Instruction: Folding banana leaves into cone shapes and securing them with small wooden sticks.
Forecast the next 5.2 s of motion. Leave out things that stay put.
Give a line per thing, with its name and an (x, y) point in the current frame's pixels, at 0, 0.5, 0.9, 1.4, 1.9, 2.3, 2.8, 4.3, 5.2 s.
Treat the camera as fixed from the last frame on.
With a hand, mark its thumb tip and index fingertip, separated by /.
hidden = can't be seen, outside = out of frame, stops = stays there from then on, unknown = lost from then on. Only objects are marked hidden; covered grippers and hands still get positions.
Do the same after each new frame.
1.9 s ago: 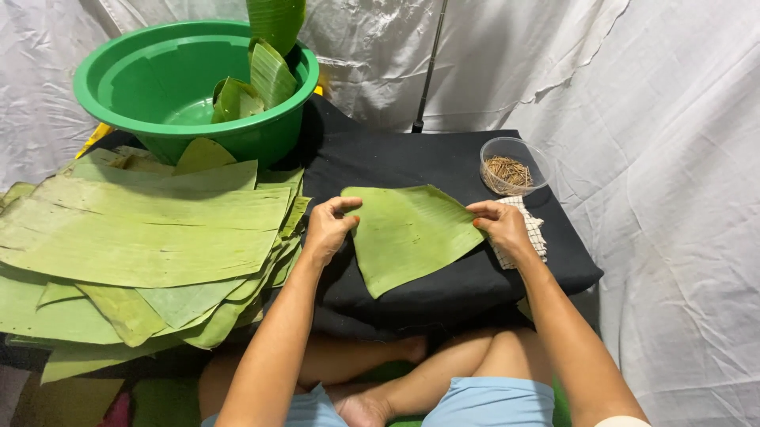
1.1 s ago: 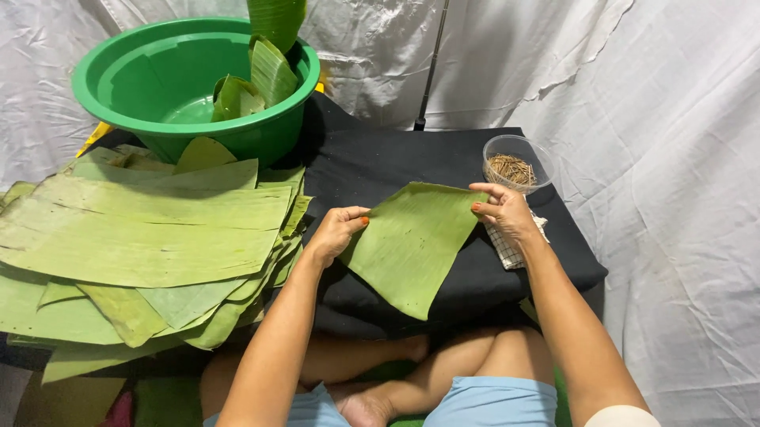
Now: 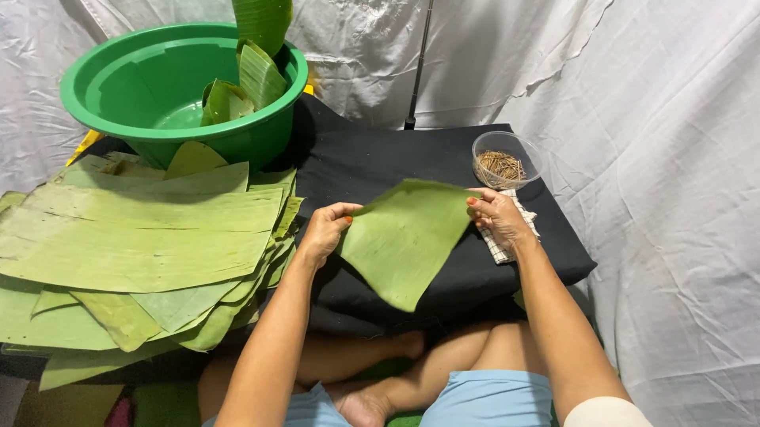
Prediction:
small banana leaf piece: (406, 238) (403, 211) (399, 216) (400, 218) (392, 224) (433, 221) (388, 221) (404, 206) (384, 231)
white checkered cloth: (499, 241) (499, 241) (499, 241) (489, 212) (380, 186) (361, 189) (402, 196) (394, 234) (368, 186)
left hand: (350, 221)/(362, 207) (358, 225)/(341, 190) (348, 218)/(360, 206) (342, 230)/(356, 199) (349, 228)/(348, 203) (351, 230)/(350, 206) (351, 228)/(349, 206) (350, 230)/(353, 206) (351, 232)/(355, 206)
right hand: (467, 200)/(465, 192) (472, 199)/(475, 195) (474, 208)/(475, 203) (496, 227)/(487, 203) (402, 205)/(387, 184) (369, 217)/(361, 199) (411, 217)/(399, 200) (414, 250)/(393, 254) (380, 205)/(368, 196)

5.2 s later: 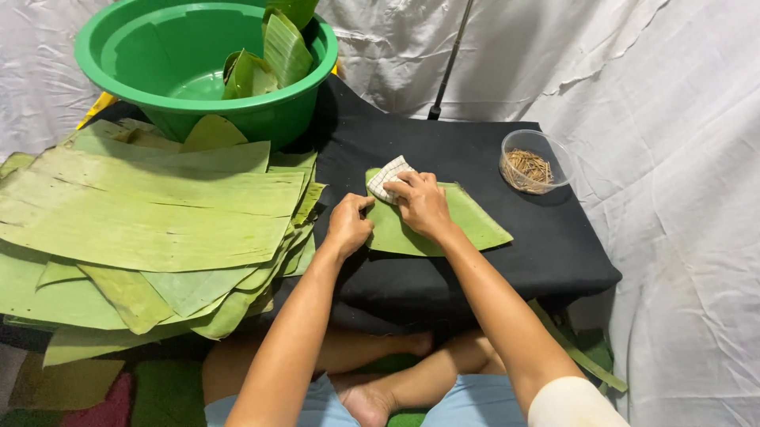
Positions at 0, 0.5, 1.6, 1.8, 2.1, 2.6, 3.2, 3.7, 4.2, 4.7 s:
small banana leaf piece: (401, 228) (417, 216) (409, 215) (411, 214) (411, 211) (439, 216) (429, 215) (431, 216) (442, 218) (448, 219)
white checkered cloth: (391, 180) (453, 183) (449, 208) (449, 208) (458, 196) (394, 198) (379, 197) (375, 182) (405, 207) (411, 208)
left hand: (367, 225)/(373, 199) (365, 224)/(371, 198) (373, 219)/(375, 201) (398, 211)/(402, 195) (477, 225)/(484, 203) (422, 228)/(419, 205) (394, 230)/(391, 205) (372, 216)/(384, 193) (392, 221)/(391, 196) (407, 244)/(421, 218)
right hand: (399, 200)/(387, 190) (458, 202)/(447, 191) (483, 224)/(485, 216) (490, 222)/(489, 217) (494, 222)/(491, 217) (493, 222)/(489, 219) (493, 223)/(488, 218) (492, 224)/(489, 219) (493, 223)/(490, 217) (496, 224)/(492, 213)

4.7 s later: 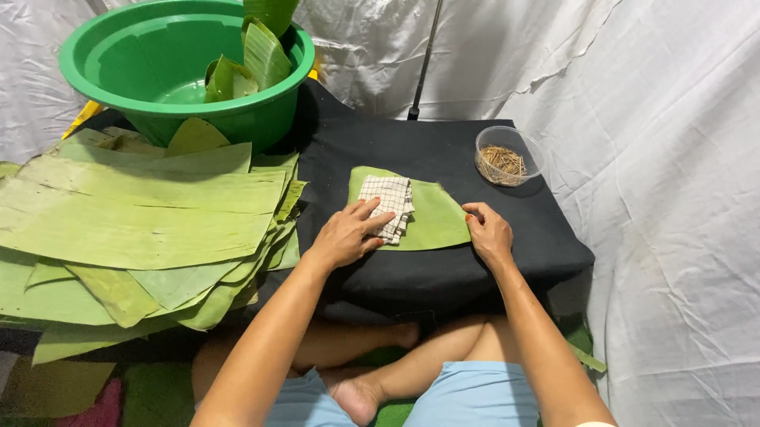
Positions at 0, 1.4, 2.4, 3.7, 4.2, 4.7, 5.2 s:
small banana leaf piece: (422, 216) (407, 216) (384, 209) (410, 214) (379, 202) (384, 197) (394, 213)
white checkered cloth: (386, 206) (363, 215) (428, 212) (368, 204) (424, 211) (433, 218) (464, 215)
left hand: (380, 240)/(393, 214) (350, 249)/(375, 221) (425, 244)/(446, 222) (368, 237)/(384, 211) (421, 240)/(411, 209) (413, 238)/(403, 212) (380, 252)/(377, 221)
right hand: (467, 218)/(463, 208) (467, 220)/(460, 209) (469, 217)/(455, 212) (464, 219)/(456, 209) (461, 215)/(453, 214) (453, 217)/(458, 219) (492, 215)/(494, 218)

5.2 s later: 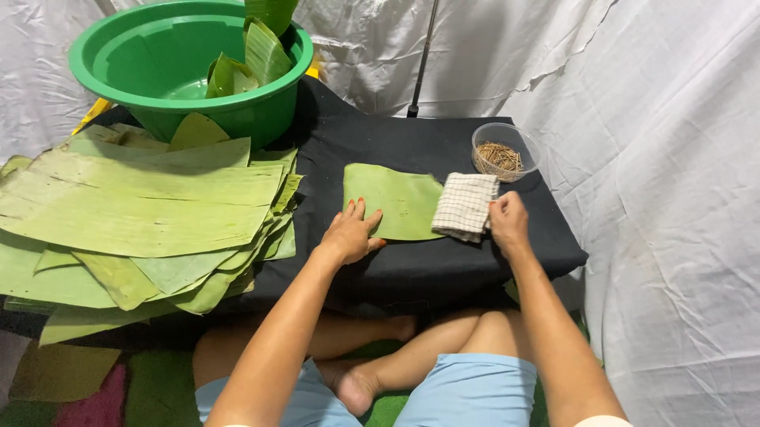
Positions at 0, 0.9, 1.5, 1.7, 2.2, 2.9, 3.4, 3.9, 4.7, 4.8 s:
small banana leaf piece: (397, 203) (406, 190) (395, 186) (388, 193) (393, 204) (394, 229) (386, 228) (387, 230) (396, 210) (399, 212)
white checkered cloth: (465, 205) (515, 207) stops
left hand: (383, 241)/(380, 211) (357, 206)/(369, 196) (352, 185)/(341, 192) (369, 205)/(355, 195) (354, 211)/(362, 200) (354, 210)/(372, 194) (354, 210)/(372, 193) (357, 201)/(364, 192) (357, 192)/(358, 177) (360, 194)/(363, 177)
right hand: (494, 206)/(496, 209) (458, 208)/(459, 187) (441, 213)/(434, 207) (423, 234)/(414, 224) (439, 197)/(443, 186) (455, 194)/(457, 180) (410, 212)/(410, 205) (416, 207)/(411, 204) (432, 192)/(438, 183) (426, 206)/(437, 185)

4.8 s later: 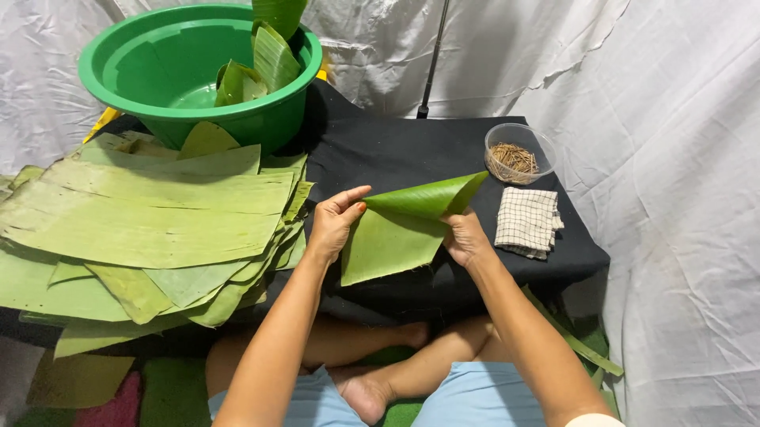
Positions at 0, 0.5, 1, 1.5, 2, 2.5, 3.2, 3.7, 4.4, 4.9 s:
small banana leaf piece: (405, 222) (411, 232) (416, 227) (421, 236) (422, 231) (428, 232) (430, 217) (426, 177) (436, 183) (436, 178)
left hand: (365, 205)/(367, 188) (360, 209)/(372, 204) (365, 209)/(364, 197) (373, 215)/(375, 210) (371, 218)/(371, 204) (384, 235)/(381, 222) (402, 256)/(418, 217) (390, 230)/(397, 183) (423, 221)/(415, 201) (428, 212)/(430, 213)
right hand: (433, 215)/(443, 193) (428, 219)/(426, 208) (447, 233)/(430, 211) (433, 229)/(422, 214) (444, 231)/(429, 209) (451, 218)/(428, 204) (443, 195)/(445, 185) (448, 186)/(447, 171) (434, 198)/(443, 178) (447, 198)/(442, 189)

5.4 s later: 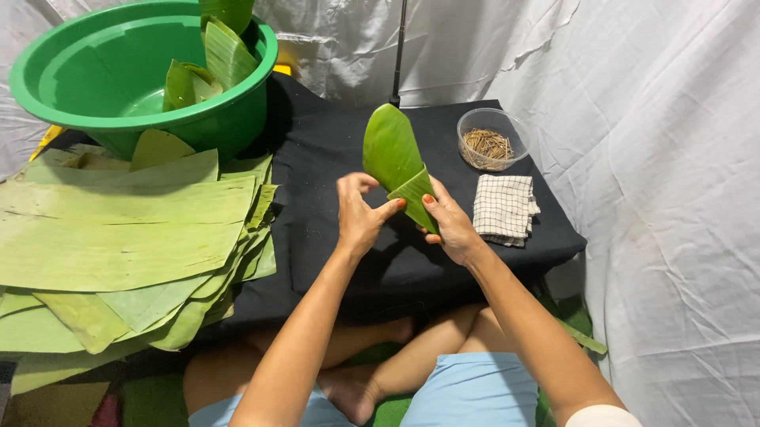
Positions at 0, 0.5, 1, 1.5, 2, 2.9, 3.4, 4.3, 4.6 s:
small banana leaf piece: (401, 166) (397, 174) (407, 155) (423, 147) (422, 142) (421, 144) (418, 145) (415, 154) (417, 155)
small wooden stick: hidden hidden hidden hidden hidden (480, 142) (439, 156) (432, 164) (435, 164)
left hand: (405, 203)/(377, 187) (414, 202)/(391, 182) (420, 169)/(409, 157) (427, 154)/(417, 144) (428, 154)/(416, 147) (429, 156)/(418, 164) (430, 158)/(420, 169) (430, 158)/(415, 151) (427, 160)/(413, 154)
right hand: (424, 192)/(418, 171) (408, 219)/(410, 193) (443, 180)/(447, 166) (469, 168)/(466, 155) (481, 170)/(481, 167) (484, 147)/(482, 143) (444, 159)/(442, 155) (435, 170)/(436, 163) (436, 168)/(443, 160)

